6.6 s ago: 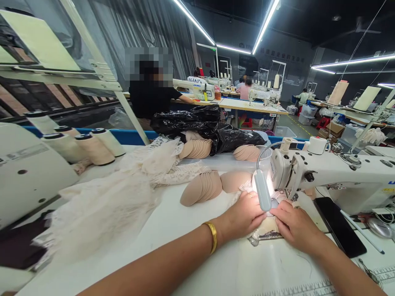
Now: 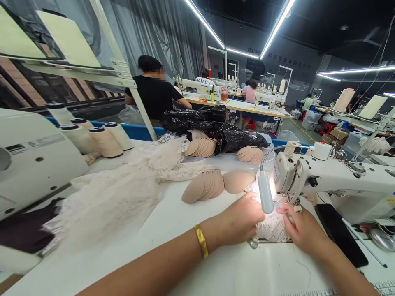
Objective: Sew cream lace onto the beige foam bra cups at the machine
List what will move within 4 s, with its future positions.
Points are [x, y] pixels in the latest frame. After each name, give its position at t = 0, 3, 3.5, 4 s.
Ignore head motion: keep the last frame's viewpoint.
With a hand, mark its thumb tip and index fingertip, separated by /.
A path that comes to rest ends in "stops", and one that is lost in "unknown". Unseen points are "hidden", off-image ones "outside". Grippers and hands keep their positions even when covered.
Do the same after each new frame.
beige foam bra cup with cream lace: [273, 222] [274, 219] [269, 209] [265, 195]
right hand: [288, 217]/[279, 213] [287, 215]/[280, 212] [284, 226]/[275, 231] [281, 221]/[271, 221]

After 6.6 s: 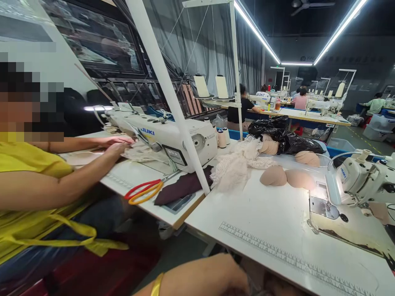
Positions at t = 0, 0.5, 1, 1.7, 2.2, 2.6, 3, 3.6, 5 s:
cream lace piece: hidden [248, 151] [276, 178] [293, 220] [298, 232] [300, 222] [307, 225] [303, 225] [306, 224]
sheer cream fabric piece: hidden hidden hidden [282, 225] [285, 236] [278, 224] stops
orange-red thread snips: hidden hidden [353, 246] [328, 235] [313, 230] [344, 240] [381, 262] stops
left hand: [243, 288]/[252, 292] [251, 151]/[247, 147] [283, 173]/[283, 163] [292, 223]/[300, 210] [306, 239]/[313, 213] [280, 204]/[288, 192] [292, 211]/[299, 207] [291, 218]/[302, 207] [302, 190]/[298, 190]

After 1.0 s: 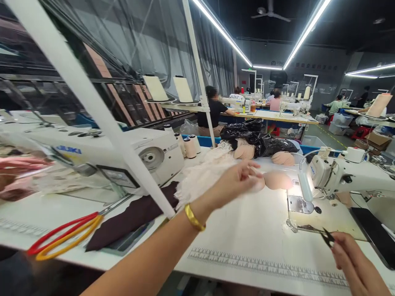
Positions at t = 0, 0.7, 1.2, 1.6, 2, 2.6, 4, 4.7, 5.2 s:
beige foam bra cup: [278, 180] [278, 180] [278, 180] [278, 180] [278, 180] [278, 180] [278, 178] [274, 186] [284, 239]
cream lace piece: [252, 186] [273, 227] [279, 238] [280, 227] [287, 229] [282, 230] [285, 229] [286, 225] [292, 237]
sheer cream fabric piece: hidden [258, 239] [260, 252] [242, 208] stops
orange-red thread snips: [328, 238] [306, 235] [291, 234] [321, 234] [351, 246] stops
left hand: [257, 180]/[258, 169] [272, 231]/[279, 215] [286, 245]/[291, 215] [259, 213]/[266, 198] [272, 217]/[279, 211] [271, 225]/[281, 210] [280, 193]/[277, 193] [269, 179]/[268, 180] [289, 227]/[291, 212]
right hand: [326, 248]/[322, 240] [308, 242]/[305, 243] [296, 237]/[292, 240] [323, 241]/[321, 231] [313, 242]/[307, 234] [283, 230]/[284, 215] [292, 208]/[294, 224] [293, 208]/[293, 220] [293, 221]/[297, 225]

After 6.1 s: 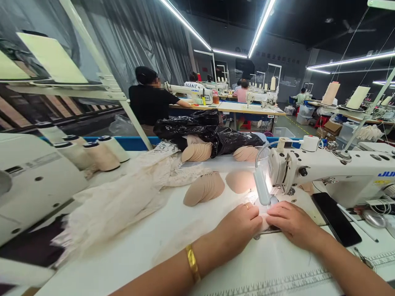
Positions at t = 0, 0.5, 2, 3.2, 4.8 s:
beige foam bra cup: [262, 217] [266, 218] [264, 200] [240, 280] [268, 275]
cream lace piece: [260, 220] [265, 222] [265, 202] [239, 263] [272, 274]
left hand: [254, 222]/[253, 232] [256, 222]/[256, 233] [264, 201]/[259, 209] [246, 258]/[252, 243] outside/[266, 276]
right hand: [277, 219]/[265, 226] [280, 224]/[271, 235] [281, 215]/[271, 218] unknown

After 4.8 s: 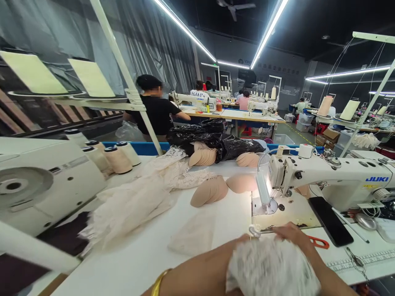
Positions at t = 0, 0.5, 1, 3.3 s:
beige foam bra cup: [267, 265] [267, 228] [272, 227] [265, 214]
cream lace piece: [270, 267] [265, 253] [268, 251] [265, 221]
left hand: [263, 286]/[265, 266] [255, 235]/[260, 246] [257, 234]/[263, 242] [255, 219]/[258, 219]
right hand: [274, 246]/[270, 232] [280, 217]/[270, 226] [280, 215]/[270, 221] [276, 222]/[270, 215]

